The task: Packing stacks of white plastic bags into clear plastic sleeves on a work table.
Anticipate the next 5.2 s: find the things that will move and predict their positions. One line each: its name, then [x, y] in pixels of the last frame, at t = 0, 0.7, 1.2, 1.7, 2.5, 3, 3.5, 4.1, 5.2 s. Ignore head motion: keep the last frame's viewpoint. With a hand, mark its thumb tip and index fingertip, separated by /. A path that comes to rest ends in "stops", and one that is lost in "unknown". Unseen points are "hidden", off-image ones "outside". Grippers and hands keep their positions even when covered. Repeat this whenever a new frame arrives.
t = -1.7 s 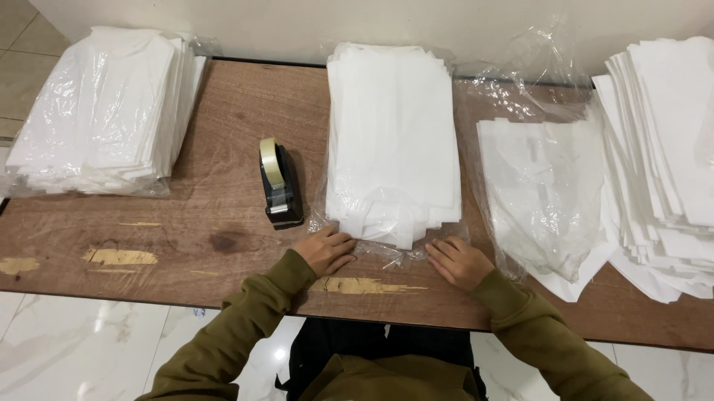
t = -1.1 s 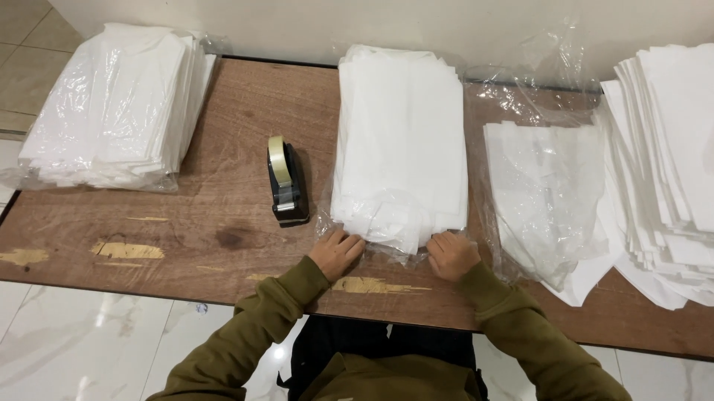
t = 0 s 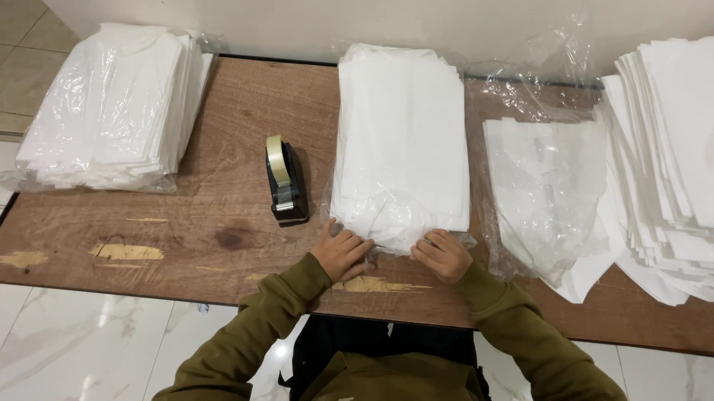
stack of white bags in clear sleeve: [400, 148] [405, 150] [402, 149] [401, 146] [400, 147] [401, 144] [400, 143] [397, 141] [386, 137]
left hand: [369, 259]/[372, 243] [371, 241]/[373, 240] [371, 225]/[372, 227] [373, 213]/[370, 213] [379, 203]/[370, 218] [380, 204]/[365, 208] [405, 229]/[398, 193] [396, 219]/[392, 191] [390, 213]/[387, 186]
right hand: [410, 254]/[411, 250] [409, 264]/[411, 248] [409, 243]/[414, 242] [414, 220]/[422, 226] [417, 228]/[424, 210] [411, 209]/[403, 204] [410, 208]/[403, 202] [432, 217]/[428, 207] [278, 187]/[281, 200]

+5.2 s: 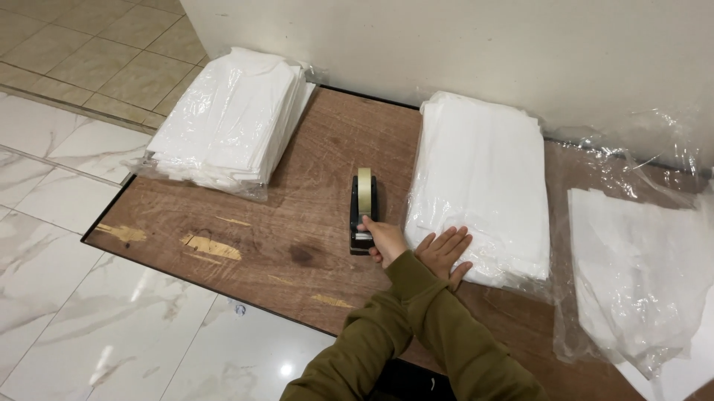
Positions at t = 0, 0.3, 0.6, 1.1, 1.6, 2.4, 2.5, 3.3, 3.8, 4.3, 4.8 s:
right hand: [364, 216]/[361, 229] [366, 218]/[358, 227] [366, 220]/[359, 232] [363, 236]/[360, 244] [363, 241]/[363, 245] [367, 244]/[369, 250] [373, 243]/[372, 247] [492, 248]/[483, 246] [483, 249]/[477, 245] [479, 250]/[478, 244] [478, 247]/[520, 226]

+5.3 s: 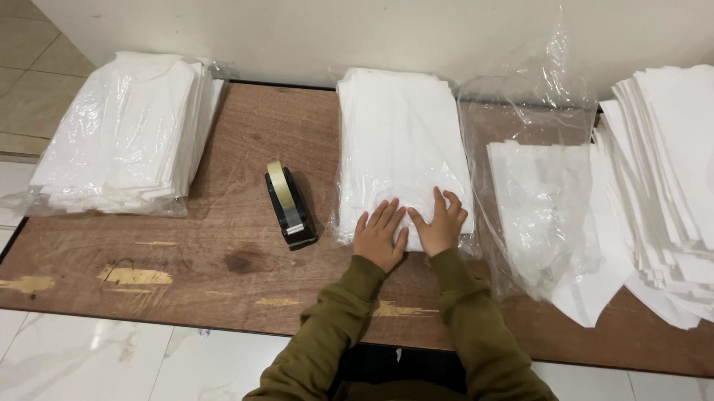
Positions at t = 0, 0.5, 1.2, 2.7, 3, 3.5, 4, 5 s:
left hand: [407, 231]/[405, 211] [370, 183]/[359, 170] [408, 269]/[401, 234] [405, 212]/[399, 218] [403, 209]/[392, 216] [402, 212]/[400, 212] [398, 221]/[398, 219] [394, 217]/[397, 218]
right hand: [412, 209]/[434, 193] [472, 180]/[476, 172] [417, 250]/[415, 249] [418, 212]/[421, 212] [418, 218]/[410, 211] [421, 221]/[417, 215] [402, 221]/[395, 217] [287, 215]/[285, 225]

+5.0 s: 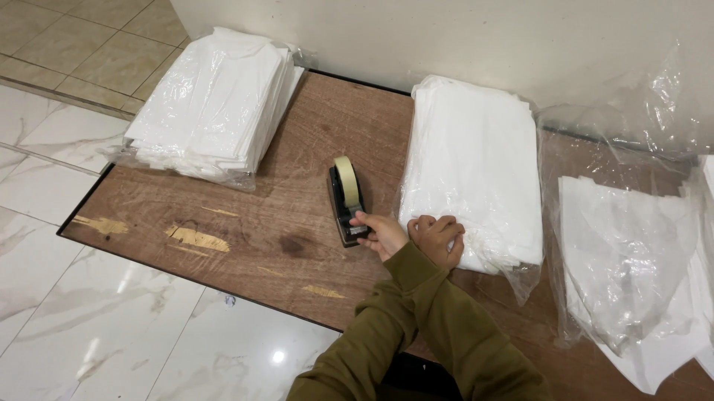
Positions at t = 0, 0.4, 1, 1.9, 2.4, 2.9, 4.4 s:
black tape dispenser: [348, 202] [328, 213] stops
left hand: [458, 234]/[460, 235] [458, 235]/[460, 236] [457, 234]/[460, 235] [459, 239]/[461, 235] [459, 237]/[461, 237] [474, 243]/[465, 237] [477, 244]/[467, 237]
right hand: [356, 212]/[349, 220] [355, 223]/[362, 228] [361, 236]/[362, 241] [478, 232]/[468, 229] [479, 234]/[472, 231] [475, 234]/[472, 229] [507, 229]/[519, 225]

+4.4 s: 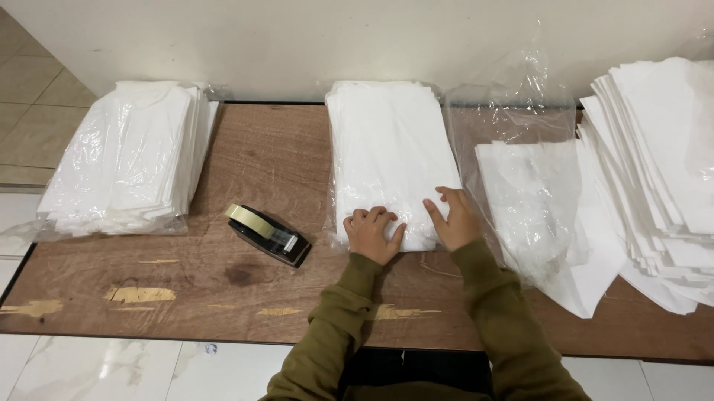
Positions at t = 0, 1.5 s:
left hand: [403, 225]/[394, 221] [364, 176]/[336, 192]
right hand: [422, 204]/[434, 198] [439, 183]/[444, 187]

